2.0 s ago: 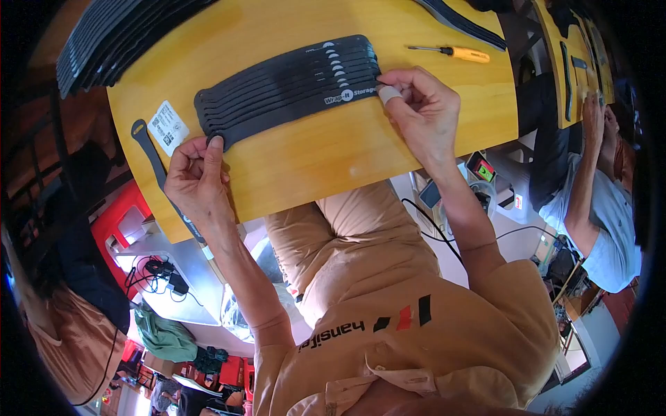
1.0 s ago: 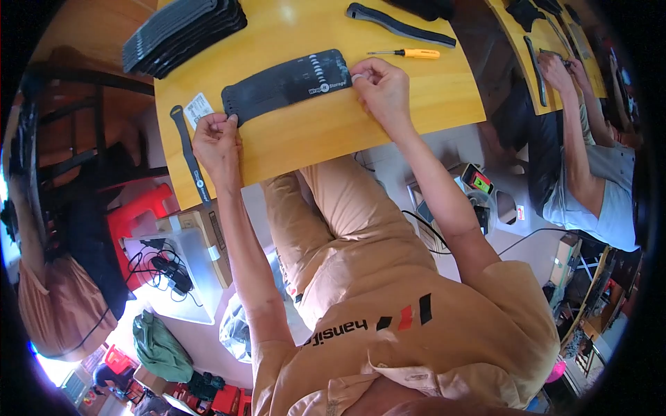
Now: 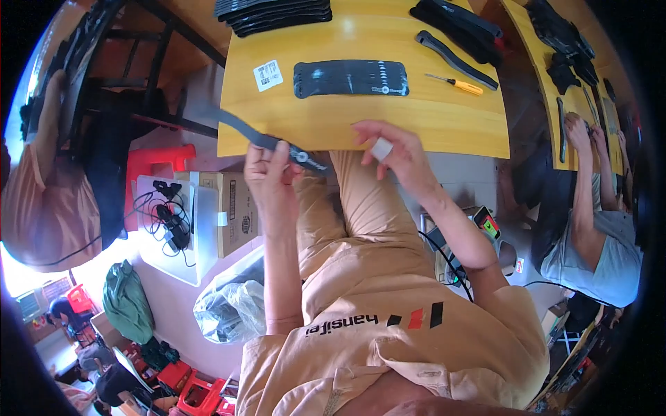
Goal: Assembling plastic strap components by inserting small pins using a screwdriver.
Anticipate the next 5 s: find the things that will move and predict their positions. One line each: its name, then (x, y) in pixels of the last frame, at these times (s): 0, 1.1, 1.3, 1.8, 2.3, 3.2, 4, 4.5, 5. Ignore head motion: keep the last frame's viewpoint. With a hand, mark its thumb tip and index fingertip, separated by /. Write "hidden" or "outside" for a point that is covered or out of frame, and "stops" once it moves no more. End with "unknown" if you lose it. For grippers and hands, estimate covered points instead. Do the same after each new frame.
single black strap with logo: (266, 141) (339, 120) (345, 111) (345, 104) stops
left hand: (280, 141)/(274, 134) (281, 121)/(284, 114) (285, 110)/(285, 105) (287, 101)/(285, 99) (290, 100)/(287, 99) stops
right hand: (372, 145)/(357, 131) (406, 122)/(402, 113) (407, 112)/(404, 104) (409, 112)/(405, 100) (408, 108)/(406, 100) (409, 103)/(407, 97) stops

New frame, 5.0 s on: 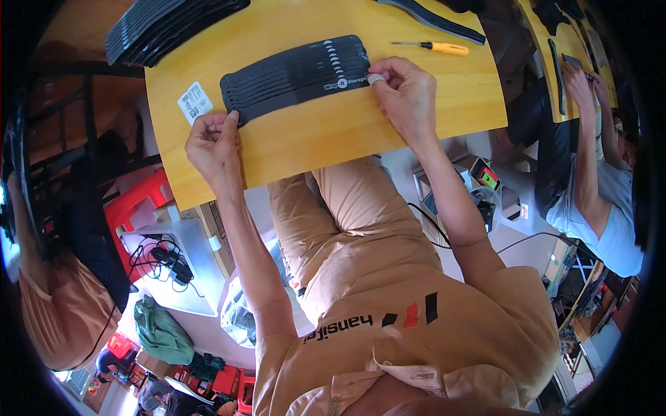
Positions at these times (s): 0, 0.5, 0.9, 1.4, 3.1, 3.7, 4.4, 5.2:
sheet of overlapping black straps: (296, 76) (296, 76) (296, 76) (297, 69) (286, 194) (293, 214) (292, 221) (169, 131)
left hand: (233, 113)/(229, 120) (227, 108)/(223, 113) (213, 86)/(207, 103) (226, 66)/(211, 93) (214, 215)/(233, 209) (218, 229)/(240, 216) (253, 242)/(252, 226) (122, 192)/(114, 144)
right hand: (376, 81)/(375, 72) (370, 69)/(367, 65) (397, 73)/(393, 63) (404, 64)/(400, 58) (346, 108)/(325, 138) (370, 127)/(345, 145) (358, 150)/(335, 164) (342, 87)/(273, 80)

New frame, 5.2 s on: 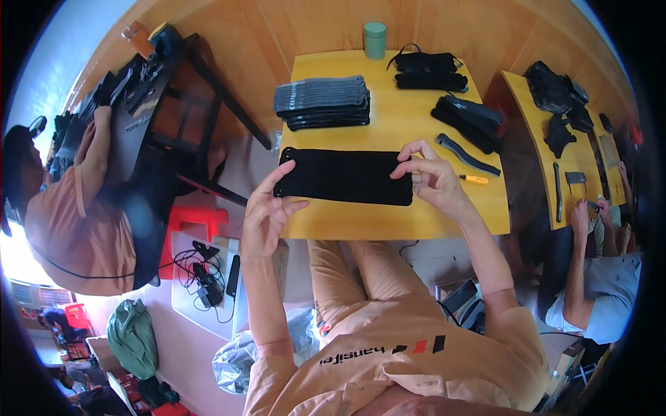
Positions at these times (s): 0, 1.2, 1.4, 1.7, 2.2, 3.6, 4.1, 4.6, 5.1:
sheet of overlapping black straps: (346, 176) (320, 90) (320, 93) (320, 91) (325, 89) (325, 89) hidden hidden hidden
yellow-handled screwdriver: (470, 178) (470, 178) (470, 178) (470, 178) (470, 178) (470, 178) (459, 176) (388, 291) (365, 304)
narrow bundle of black straps: (467, 158) (467, 158) (467, 158) (467, 158) (467, 158) (383, 247) (346, 254) (327, 267) (307, 266)
left hand: (285, 191)/(289, 162) (286, 96)/(280, 92) (287, 99)/(281, 94) (286, 98)/(281, 94) (280, 99)/(270, 90) (389, 257)/(399, 245) (332, 254)/(355, 248) (311, 261)/(328, 250) (305, 271)/(320, 257)
right hand: (421, 189)/(398, 176) (355, 82)/(345, 74) (355, 85)/(345, 79) (355, 84)/(345, 78) (374, 98)/(364, 90) (405, 260)/(393, 270) (462, 179)/(459, 169) (392, 286)/(373, 276) (378, 300)/(349, 287)

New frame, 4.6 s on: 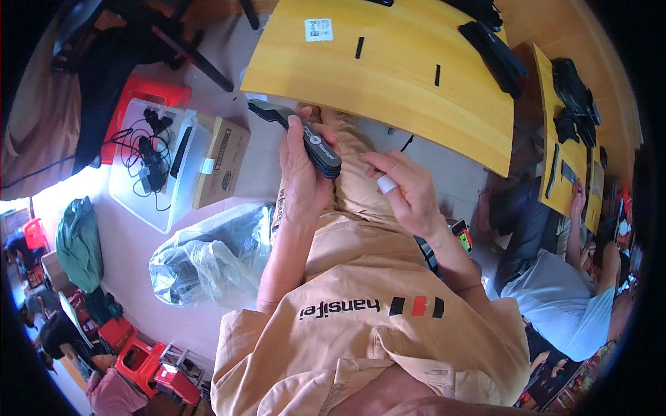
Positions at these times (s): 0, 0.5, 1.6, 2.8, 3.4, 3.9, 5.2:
yellow-handled screwdriver: (387, 179) (352, 189) (379, 202) (371, 175) (377, 175) stops
narrow bundle of black straps: (304, 135) (278, 126) (270, 129) (295, 116) (304, 121) (306, 121) (293, 122)
left hand: (286, 118)/(310, 112) (277, 124)/(300, 115) (295, 132)/(297, 124) (320, 133)/(331, 133) (343, 146)/(347, 146) (343, 149)/(346, 150) (349, 145)/(346, 146)
right hand: (387, 179)/(368, 155) (365, 193)/(335, 160) (367, 191)/(344, 163) (376, 181)/(355, 148) (381, 173)/(364, 141) (378, 179)/(359, 148) (385, 174)/(365, 141)

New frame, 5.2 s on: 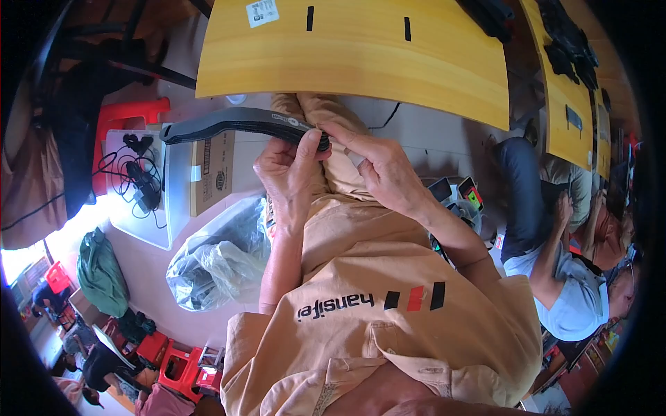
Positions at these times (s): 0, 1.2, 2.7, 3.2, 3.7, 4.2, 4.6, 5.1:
yellow-handled screwdriver: (352, 154) (346, 148) (348, 149) (348, 148) (372, 145) (456, 36) (469, 34) (469, 34)
narrow bundle of black straps: (248, 122) (267, 110) (272, 109) (270, 104) (269, 110) (278, 118) (286, 113) (307, 123)
left hand: (313, 132)/(312, 132) (311, 134)/(312, 132) (317, 136)/(317, 136) (319, 136)/(317, 134) (301, 139)/(305, 138) (310, 144)/(317, 145) (318, 138)/(325, 142) (336, 174)/(341, 171)
right hand: (363, 153)/(332, 122) (353, 158)/(323, 129) (369, 157)/(331, 125) (355, 160)/(328, 128) (383, 148)/(358, 128) (459, 40)/(453, 25) (435, 57)/(429, 46) (350, 183)/(352, 173)

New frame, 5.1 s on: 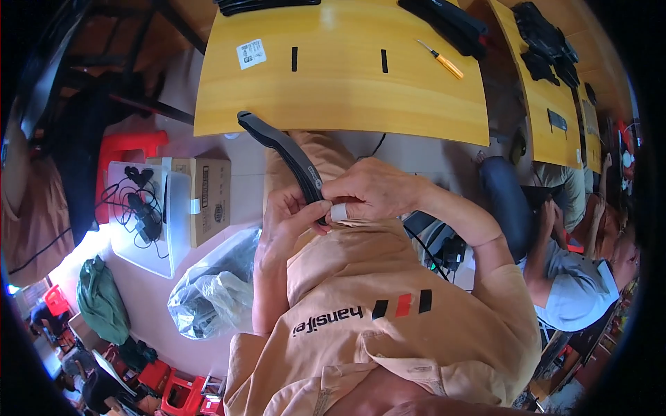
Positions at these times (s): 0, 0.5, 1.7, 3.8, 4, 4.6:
narrow bundle of black straps: (295, 158) (315, 166) (324, 165) (223, 107) (238, 85) (246, 80)
single black strap with logo: hidden hidden hidden (490, 62) (464, 53) (428, 113)
left hand: (323, 203)/(328, 200) (336, 229)/(342, 218) (341, 202)/(350, 205) (223, 123)/(235, 122) (242, 93)/(240, 91) (240, 92)/(226, 86)
right hand: (335, 210)/(338, 201) (352, 234)/(361, 228) (358, 211)/(358, 200) (528, 79)/(514, 88) (498, 85)/(485, 67) (469, 96)/(455, 83)

